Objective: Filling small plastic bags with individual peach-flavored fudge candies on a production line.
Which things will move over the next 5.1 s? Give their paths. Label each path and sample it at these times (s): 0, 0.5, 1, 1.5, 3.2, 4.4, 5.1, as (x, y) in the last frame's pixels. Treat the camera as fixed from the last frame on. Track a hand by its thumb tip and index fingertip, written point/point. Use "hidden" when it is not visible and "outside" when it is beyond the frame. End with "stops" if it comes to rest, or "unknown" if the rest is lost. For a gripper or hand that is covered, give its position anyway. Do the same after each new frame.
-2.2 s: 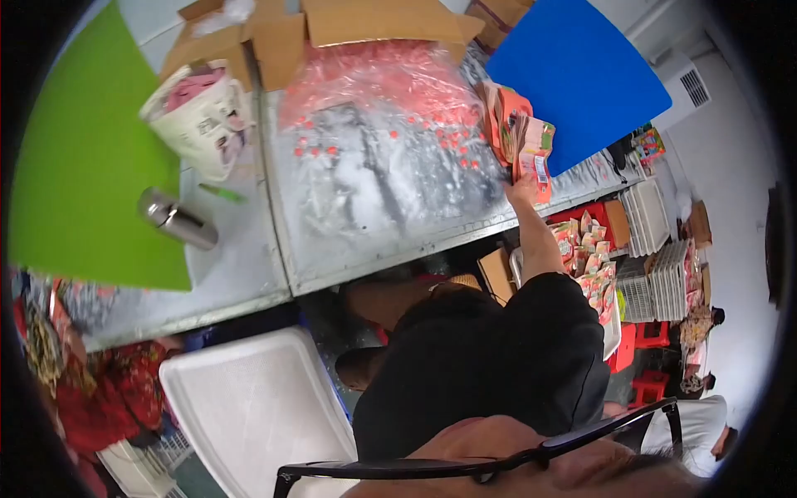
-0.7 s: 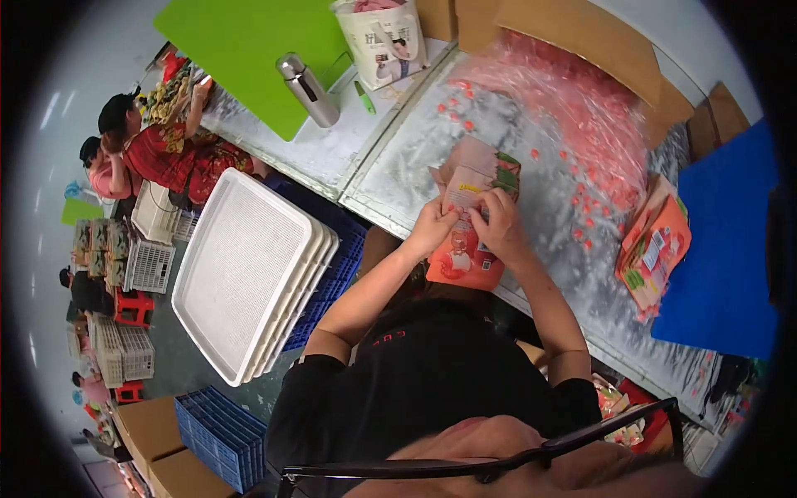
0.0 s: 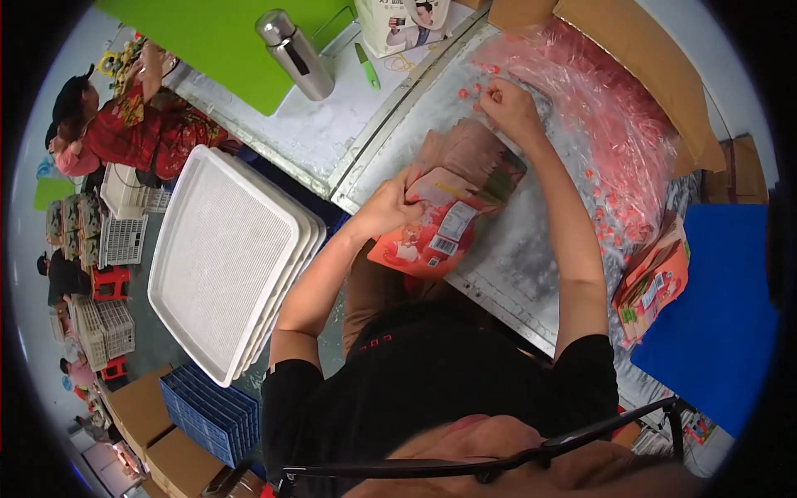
stack of orange pouches: (443, 205) (396, 151) (360, 135) (361, 142) (366, 130) (366, 130) (347, 134)
large clear pink plastic bag of candies: (598, 118) (598, 118) (598, 118) (598, 118) (587, 92) (576, 99) (595, 122)
left hand: (424, 205)/(427, 171) (380, 157)/(402, 142) (340, 132)/(358, 117) (339, 135)/(354, 121) (526, 129)/(524, 90) (555, 132)/(555, 97) (449, 132)/(434, 121)
right hand: (482, 95)/(486, 98) (411, 88)/(412, 88) (460, 55)/(465, 55) (437, 94)/(441, 99) (634, 109)/(645, 103) (579, 86)/(580, 83) (547, 158)/(563, 131)

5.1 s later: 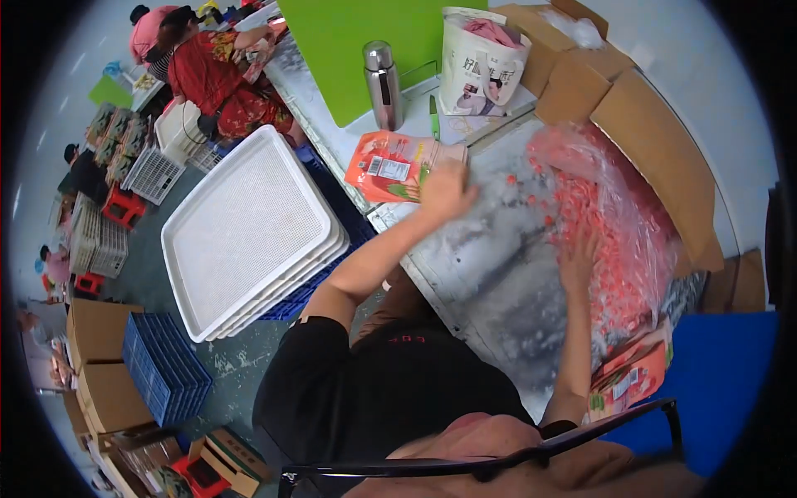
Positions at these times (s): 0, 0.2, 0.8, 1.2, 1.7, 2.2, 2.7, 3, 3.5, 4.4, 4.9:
single orange candy pouch: hidden hidden hidden hidden hidden (393, 199) (386, 212) (400, 241) (420, 248) (460, 270) (453, 278)
left hand: (484, 195)/(474, 182) (443, 171)/(425, 162) (428, 164)/(425, 161) (420, 157)/(416, 152) (412, 174)/(398, 174) (442, 208)/(434, 212) (415, 210)/(404, 221) (448, 251)/(449, 249) (445, 256)/(444, 255) (455, 294)/(461, 269) (456, 291)/(483, 252)
right hand: (562, 243)/(582, 223) (525, 255)/(545, 232) (532, 251)/(548, 236) (535, 252)/(552, 236) (439, 211)/(430, 191) (456, 217)/(465, 201) (448, 178)/(452, 182) (442, 247)/(434, 225) (457, 277)/(456, 266) (436, 312)/(450, 301) (483, 296)/(479, 284)

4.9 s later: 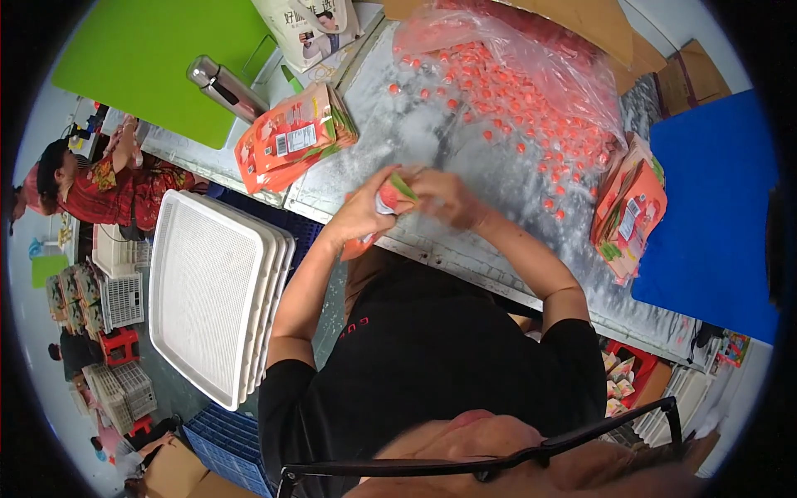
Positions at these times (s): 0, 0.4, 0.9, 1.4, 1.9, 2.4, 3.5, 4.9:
single orange candy pouch: (384, 209) (370, 212) (365, 216) (357, 221) (363, 215) (381, 205) (388, 190) (373, 193)
left hand: (396, 219)/(401, 168) (373, 226)/(371, 187) (368, 229)/(371, 193) (358, 234)/(360, 207) (362, 229)/(360, 184) (383, 221)/(377, 170) (402, 207)/(361, 157) (387, 209)/(347, 162)
right hand: (419, 209)/(411, 200) (434, 113)/(442, 89) (507, 148)/(492, 130) (482, 166)/(490, 145) (455, 191)/(456, 161) (444, 189)/(448, 186) (463, 121)/(472, 105) (421, 167)/(427, 161)

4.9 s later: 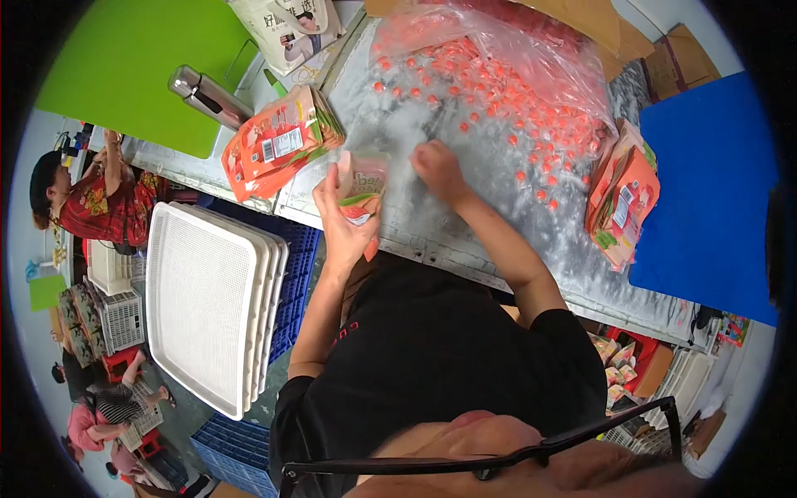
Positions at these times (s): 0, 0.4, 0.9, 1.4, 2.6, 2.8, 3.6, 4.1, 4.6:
single orange candy pouch: (361, 194) (383, 185) (378, 182) (349, 195) (347, 198) (348, 197) (384, 202) (387, 193) (368, 179)
handful of wrapped pink candies: (423, 159) (417, 147) (385, 173) hidden hidden hidden hidden hidden hidden
handful of wrapped pink candies: hidden hidden hidden hidden (423, 169) (412, 178) (440, 153) (398, 179) hidden
left hand: (376, 209)/(332, 165) (394, 206)/(356, 157) (390, 204)/(345, 159) (366, 209)/(317, 173) (367, 210)/(316, 174) (368, 211)/(318, 173) (399, 219)/(336, 172) (412, 211)/(343, 169) (406, 197)/(332, 167)
right hand: (408, 163)/(413, 157) (430, 130)/(418, 131) (396, 161)/(396, 152) (393, 102)/(401, 81) (450, 159)/(453, 136) (402, 188)/(399, 152) (442, 117)/(438, 120) (401, 149)/(390, 148) (379, 198)/(369, 176)

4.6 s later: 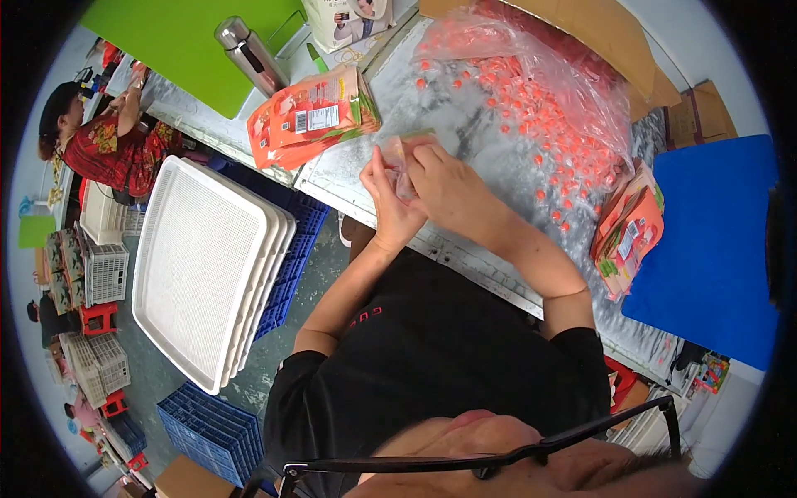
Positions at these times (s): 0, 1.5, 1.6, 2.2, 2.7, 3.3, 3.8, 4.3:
single orange candy pouch: (405, 168) (420, 219) (416, 204) (403, 175) (403, 183) (402, 192) (400, 194) (394, 184)
left hand: (433, 194)/(371, 149) (412, 231)/(407, 178) (408, 223)/(403, 181) (377, 153)/(388, 151) (385, 168)/(385, 163) (386, 174)/(389, 166) (367, 171)/(378, 171) (348, 187)/(354, 204)
right hand: (414, 188)/(409, 165) (429, 215)/(419, 195) (427, 211)/(420, 193) (426, 148)/(417, 144) (418, 165)/(414, 156) (421, 168)/(416, 161) (414, 163)/(409, 155) (415, 146)/(410, 140)

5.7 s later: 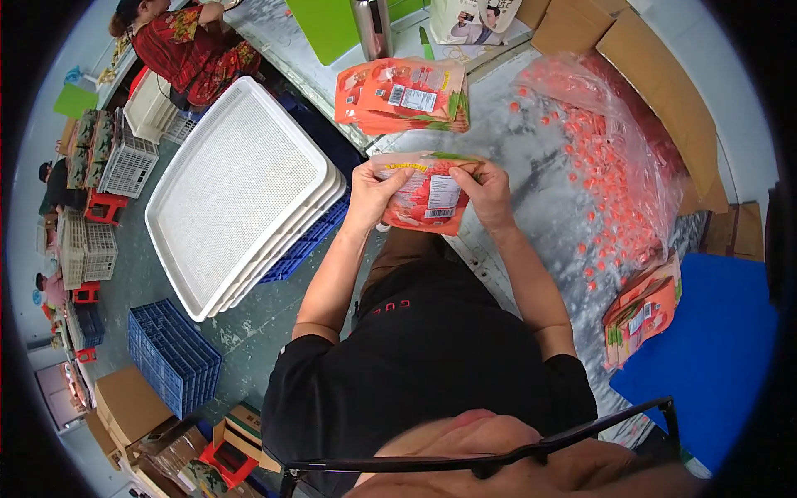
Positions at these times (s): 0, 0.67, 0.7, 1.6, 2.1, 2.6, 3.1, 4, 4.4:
single orange candy pouch: (425, 193) (413, 176) (409, 174) (344, 194) (214, 238) (193, 295) (191, 302) stops
left hand: (410, 172)/(413, 161) (362, 155)/(377, 145) (352, 154)/(370, 140) (301, 190)/(323, 185) (195, 246)/(209, 235) (212, 276)/(200, 273) (350, 132)/(342, 125) (408, 92)/(392, 82) (397, 99)/(375, 82)
right hand: (453, 170)/(449, 165) (441, 173)/(443, 169) (438, 172)/(441, 166) (399, 169)/(391, 164) (421, 167)/(416, 167) (457, 177)/(451, 176) (462, 188)/(455, 187) (488, 145)/(483, 146) (449, 81)/(439, 90)

